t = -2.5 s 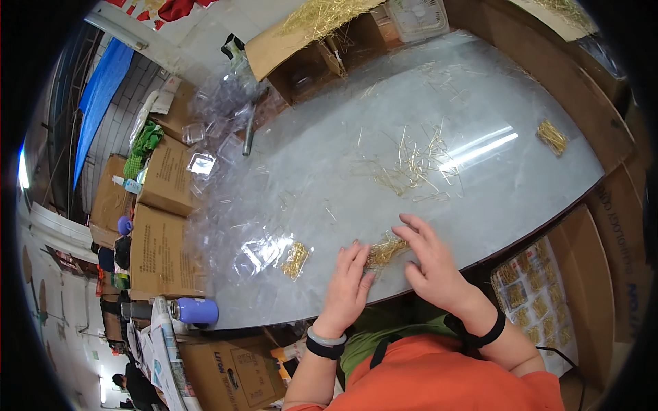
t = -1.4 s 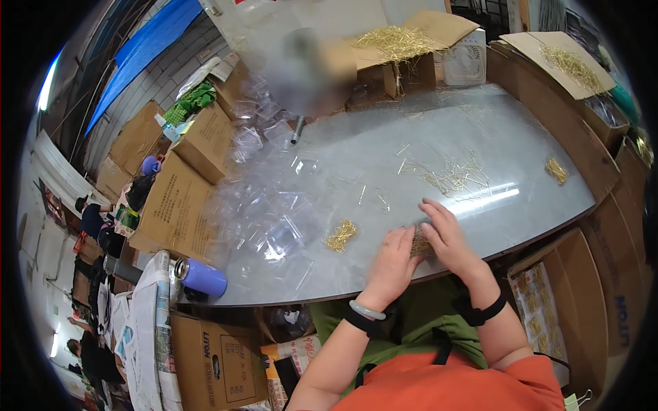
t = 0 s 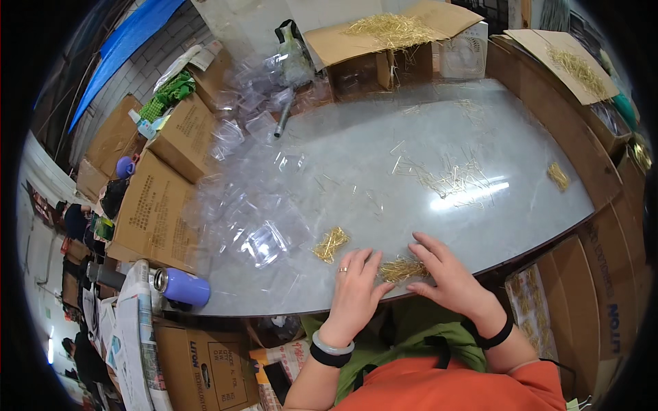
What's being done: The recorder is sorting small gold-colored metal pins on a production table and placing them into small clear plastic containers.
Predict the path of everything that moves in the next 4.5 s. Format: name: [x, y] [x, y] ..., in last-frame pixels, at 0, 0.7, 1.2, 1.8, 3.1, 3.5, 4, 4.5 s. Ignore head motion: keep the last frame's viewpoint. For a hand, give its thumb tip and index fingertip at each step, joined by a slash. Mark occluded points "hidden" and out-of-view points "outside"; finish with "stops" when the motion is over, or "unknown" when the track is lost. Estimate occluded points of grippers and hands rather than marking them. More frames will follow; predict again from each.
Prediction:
left hand: [386, 283]/[379, 254] [395, 289]/[383, 255] [395, 282]/[391, 240] [391, 279]/[397, 249] [395, 280]/[392, 241] [396, 281]/[396, 246] [389, 280]/[384, 240] [389, 280]/[376, 239]
right hand: [411, 285]/[412, 248] [431, 271]/[420, 234] [411, 277]/[404, 238] [409, 279]/[411, 239] [410, 280]/[409, 246] [401, 292]/[402, 247] [406, 274]/[390, 242] [408, 273]/[393, 253]

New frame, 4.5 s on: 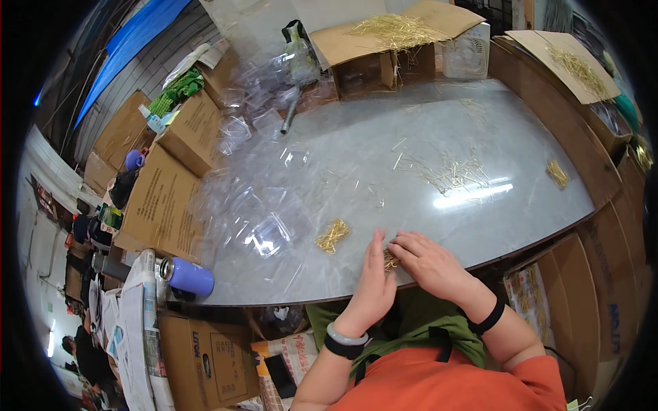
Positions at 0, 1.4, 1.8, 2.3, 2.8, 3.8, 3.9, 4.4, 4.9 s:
bunch of gold pins: [391, 260] [395, 254] [394, 257] [382, 318] [385, 260] [412, 258] [413, 258] [408, 254] [406, 245]
small clear plastic container with gold pins: [332, 235] [342, 240] [388, 326] [382, 322] [383, 263] [411, 260] [413, 260] [409, 257] [407, 248]
left hand: [389, 271]/[377, 230] [327, 250]/[329, 255] [365, 332]/[368, 337] [371, 325]/[374, 327] [375, 271]/[359, 248] [405, 281]/[401, 242] [407, 279]/[403, 242] [404, 274]/[396, 240] [403, 264]/[391, 229]
right hand: [407, 265]/[393, 245] [420, 258]/[402, 239] [420, 260]/[398, 242] [407, 320]/[384, 305] [403, 265]/[390, 248] [415, 274]/[422, 239] [415, 276]/[418, 242] [424, 249]/[423, 231] [423, 229]/[424, 219]

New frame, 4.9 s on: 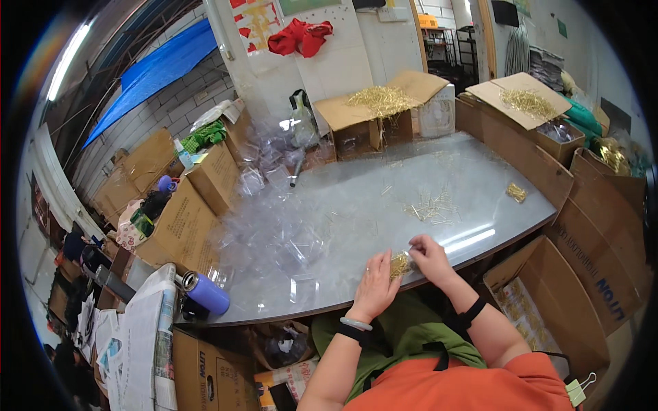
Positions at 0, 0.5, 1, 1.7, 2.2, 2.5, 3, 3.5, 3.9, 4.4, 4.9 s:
bunch of gold pins: [399, 264] [397, 265] [392, 270] [391, 272] [393, 276] [395, 276] [391, 275] stops
small clear plastic container with gold pins: [400, 264] [398, 265] [394, 270] [392, 273] [394, 276] [395, 275] [392, 274] [393, 268] stops
left hand: [398, 278]/[386, 250] [398, 278]/[386, 251] [396, 282]/[385, 252] [398, 286]/[383, 253] [397, 290]/[386, 258] [397, 290]/[387, 259] [394, 290]/[383, 258] [379, 282]/[356, 264] [399, 280]/[375, 260] [400, 286]/[382, 259] [401, 281]/[375, 255]
right hand: [411, 250]/[411, 243] [411, 251]/[408, 245] [409, 259]/[405, 248] [401, 278]/[400, 269] [400, 283]/[401, 275] [402, 282]/[400, 257] [402, 281]/[398, 261] [413, 263]/[412, 255] [409, 274]/[407, 267] [393, 245]/[393, 237] [399, 242]/[401, 239]

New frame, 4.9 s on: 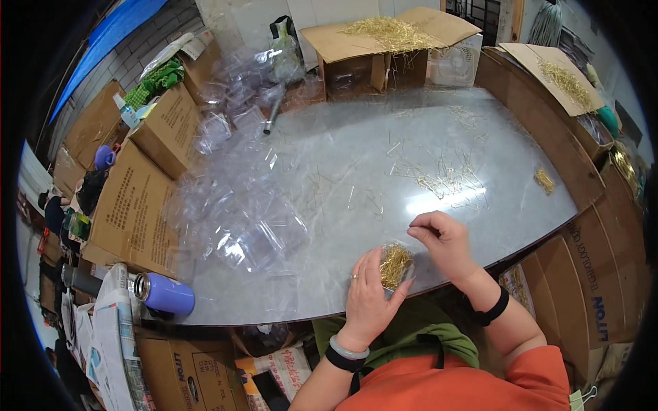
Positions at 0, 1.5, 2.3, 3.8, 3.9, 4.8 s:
right hand: [410, 230]/[413, 226] [407, 262]/[411, 258] [401, 261]/[403, 242] [423, 258]/[420, 245] [426, 254]/[422, 241] [405, 258]/[409, 249]

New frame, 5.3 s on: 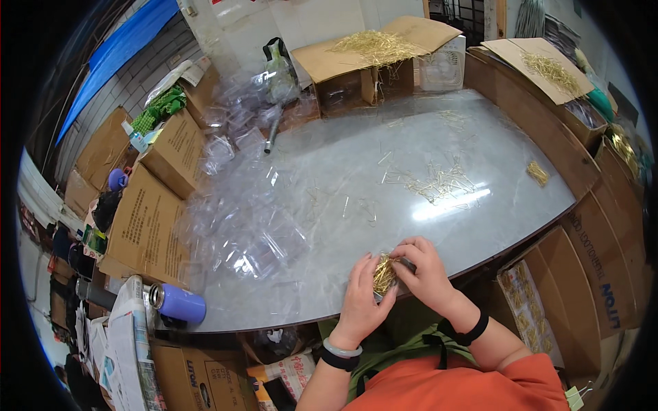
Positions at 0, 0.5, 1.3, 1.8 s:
bunch of gold pins: [383, 274] [378, 270] [406, 260] [409, 260]
small clear plastic container with gold pins: [386, 276] [379, 273] [406, 260] [408, 261]
left hand: [392, 286]/[376, 255] [380, 281]/[361, 250] [388, 279]/[384, 261] [400, 282]/[384, 247]
right hand: [397, 266]/[395, 252] [384, 301]/[381, 257] [406, 281]/[408, 239] [404, 272]/[407, 235]

